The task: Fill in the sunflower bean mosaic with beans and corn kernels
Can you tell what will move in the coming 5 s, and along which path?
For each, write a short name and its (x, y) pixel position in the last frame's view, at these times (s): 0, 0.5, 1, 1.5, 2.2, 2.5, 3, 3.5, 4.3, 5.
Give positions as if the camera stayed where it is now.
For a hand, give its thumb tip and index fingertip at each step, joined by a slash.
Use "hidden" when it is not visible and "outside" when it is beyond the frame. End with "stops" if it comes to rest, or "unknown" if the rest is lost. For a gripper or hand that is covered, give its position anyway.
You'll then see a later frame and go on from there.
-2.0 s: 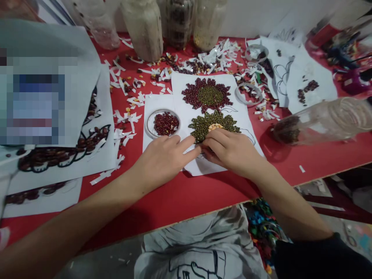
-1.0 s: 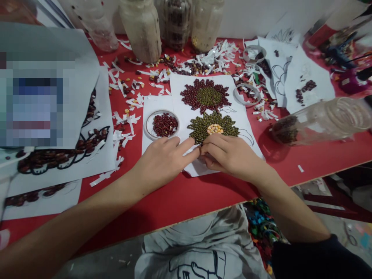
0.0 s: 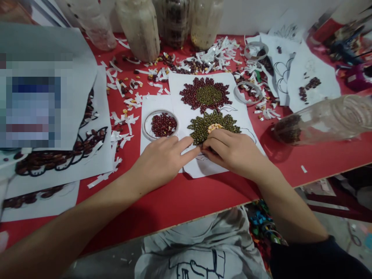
short white tape strip: (202, 148) (204, 148) (204, 141) (200, 147) (198, 162) (196, 157) (194, 150) (197, 151) (198, 152) (240, 108)
left hand: (185, 152)/(194, 149) (186, 152)/(193, 149) (186, 152)/(193, 151) (194, 152)/(195, 148) (196, 168)/(195, 171) (182, 148)/(173, 164) (184, 140)/(187, 138) (188, 153)/(188, 152) (192, 155)/(185, 157) (191, 170)/(177, 176)
right hand: (205, 147)/(206, 149) (210, 142)/(209, 144) (216, 136)/(207, 137) (206, 146)/(206, 147) (202, 175)/(204, 168) (221, 136)/(216, 146) (201, 157)/(195, 156) (202, 152)/(199, 155) (204, 146)/(203, 153) (242, 109)/(233, 111)

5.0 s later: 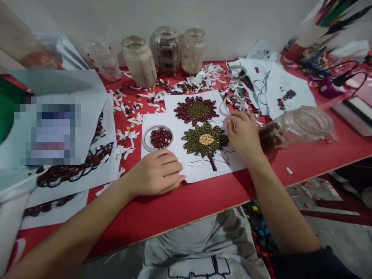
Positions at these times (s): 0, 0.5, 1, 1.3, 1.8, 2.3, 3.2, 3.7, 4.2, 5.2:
white tape roll: (232, 106) (231, 107) (220, 108) (229, 102) (194, 150) (202, 144) (215, 129) (214, 129) (213, 129) (207, 145)
left hand: (185, 175)/(173, 182) (186, 175)/(185, 178) (186, 172)/(187, 175) (184, 172)/(187, 175) (180, 158)/(175, 155) (180, 156)/(185, 143) (193, 163)/(199, 156) (192, 161)/(196, 155) (192, 162)/(197, 155) (188, 155)/(198, 139)
right hand: (228, 121)/(221, 122) (230, 119)/(222, 115) (228, 120)/(221, 124) (233, 119)/(233, 119) (211, 152)/(211, 137) (217, 153)/(215, 153) (219, 136)/(227, 144) (218, 136)/(226, 144) (216, 136)/(225, 144) (200, 159)/(207, 160)

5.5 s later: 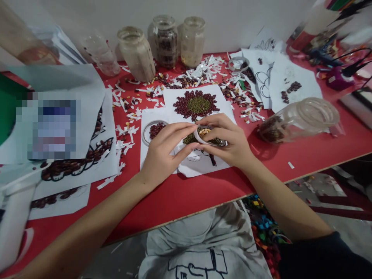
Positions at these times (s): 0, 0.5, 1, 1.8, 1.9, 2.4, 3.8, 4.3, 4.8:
white tape roll: (208, 136) (209, 135) (212, 139) (225, 132) (225, 132) (227, 136) (216, 139) (210, 142) (213, 150)
long white tape strip: hidden hidden (198, 138) (188, 129) (188, 129) (185, 127) (202, 139) (202, 148) (206, 151)
left hand: (196, 144)/(200, 130) (194, 137)/(193, 134) (191, 138)/(193, 141) (173, 127)/(172, 127) (174, 128)/(170, 125) (162, 119)/(161, 117) (190, 146)/(199, 145) (192, 146)/(197, 144) (199, 154)/(198, 155)
right hand: (197, 149)/(203, 146) (196, 143)/(192, 128) (203, 147)/(194, 137) (211, 140)/(209, 135) (210, 139)/(209, 136) (211, 142)/(211, 139) (207, 146)/(200, 142) (217, 150)/(216, 146) (223, 156)/(205, 147)

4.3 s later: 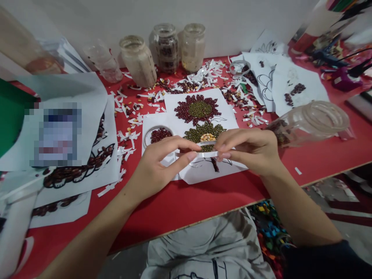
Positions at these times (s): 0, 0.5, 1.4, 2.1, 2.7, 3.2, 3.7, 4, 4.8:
white tape roll: (213, 150) (216, 157) (217, 153) (222, 118) (236, 117) (242, 116) stops
long white tape strip: (205, 155) (208, 158) hidden (215, 176) (204, 139) (212, 138) (207, 137) (204, 139) (199, 157)
left hand: (194, 153)/(199, 150) (201, 161)/(200, 162) (197, 157)/(199, 160) (201, 174)/(208, 182) (189, 153)/(201, 133) (191, 156)/(214, 130) (185, 152)/(205, 134) (178, 146)/(190, 140) (184, 155)/(191, 160)
right hand: (219, 158)/(218, 154) (226, 165)/(207, 155) (202, 160)/(198, 154) (234, 116)/(230, 115) (224, 119)/(219, 113) (212, 136)/(212, 133) (212, 134)/(209, 138) (213, 143)/(213, 145) (207, 158)/(205, 162)

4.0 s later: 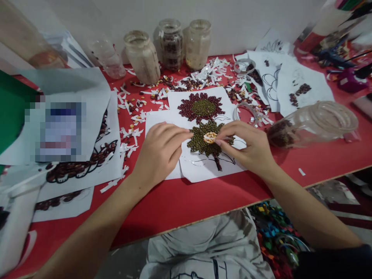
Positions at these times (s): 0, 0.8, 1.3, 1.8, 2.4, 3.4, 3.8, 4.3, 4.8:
long white tape strip: (208, 137) (202, 155) (204, 156) (204, 156) (205, 156) (213, 154) (208, 156) stops
left hand: (182, 144)/(194, 138) (188, 153)/(194, 158) (195, 157)/(198, 157) stops
right hand: (218, 142)/(217, 144) (211, 157)/(208, 160) (211, 157)/(210, 160) (211, 156)/(208, 160) (212, 156)/(209, 160) (211, 156)/(209, 155) (211, 158)/(210, 159) (212, 155)/(210, 156) (212, 156)/(211, 160)

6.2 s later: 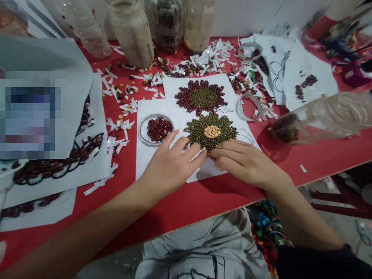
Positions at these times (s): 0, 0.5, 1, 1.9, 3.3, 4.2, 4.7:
long white tape strip: (208, 153) (209, 154) (209, 154) (211, 159) (221, 140) stops
left hand: (196, 156)/(202, 153) (196, 156)/(202, 154) (196, 156)/(202, 153) (210, 162)/(213, 155) (204, 151)/(204, 152) (207, 152)/(208, 153) (208, 153)/(210, 153)
right hand: (218, 163)/(218, 171) (218, 167)/(220, 175) (218, 167)/(221, 175) (226, 166)/(227, 178) (231, 142)/(228, 148) stops

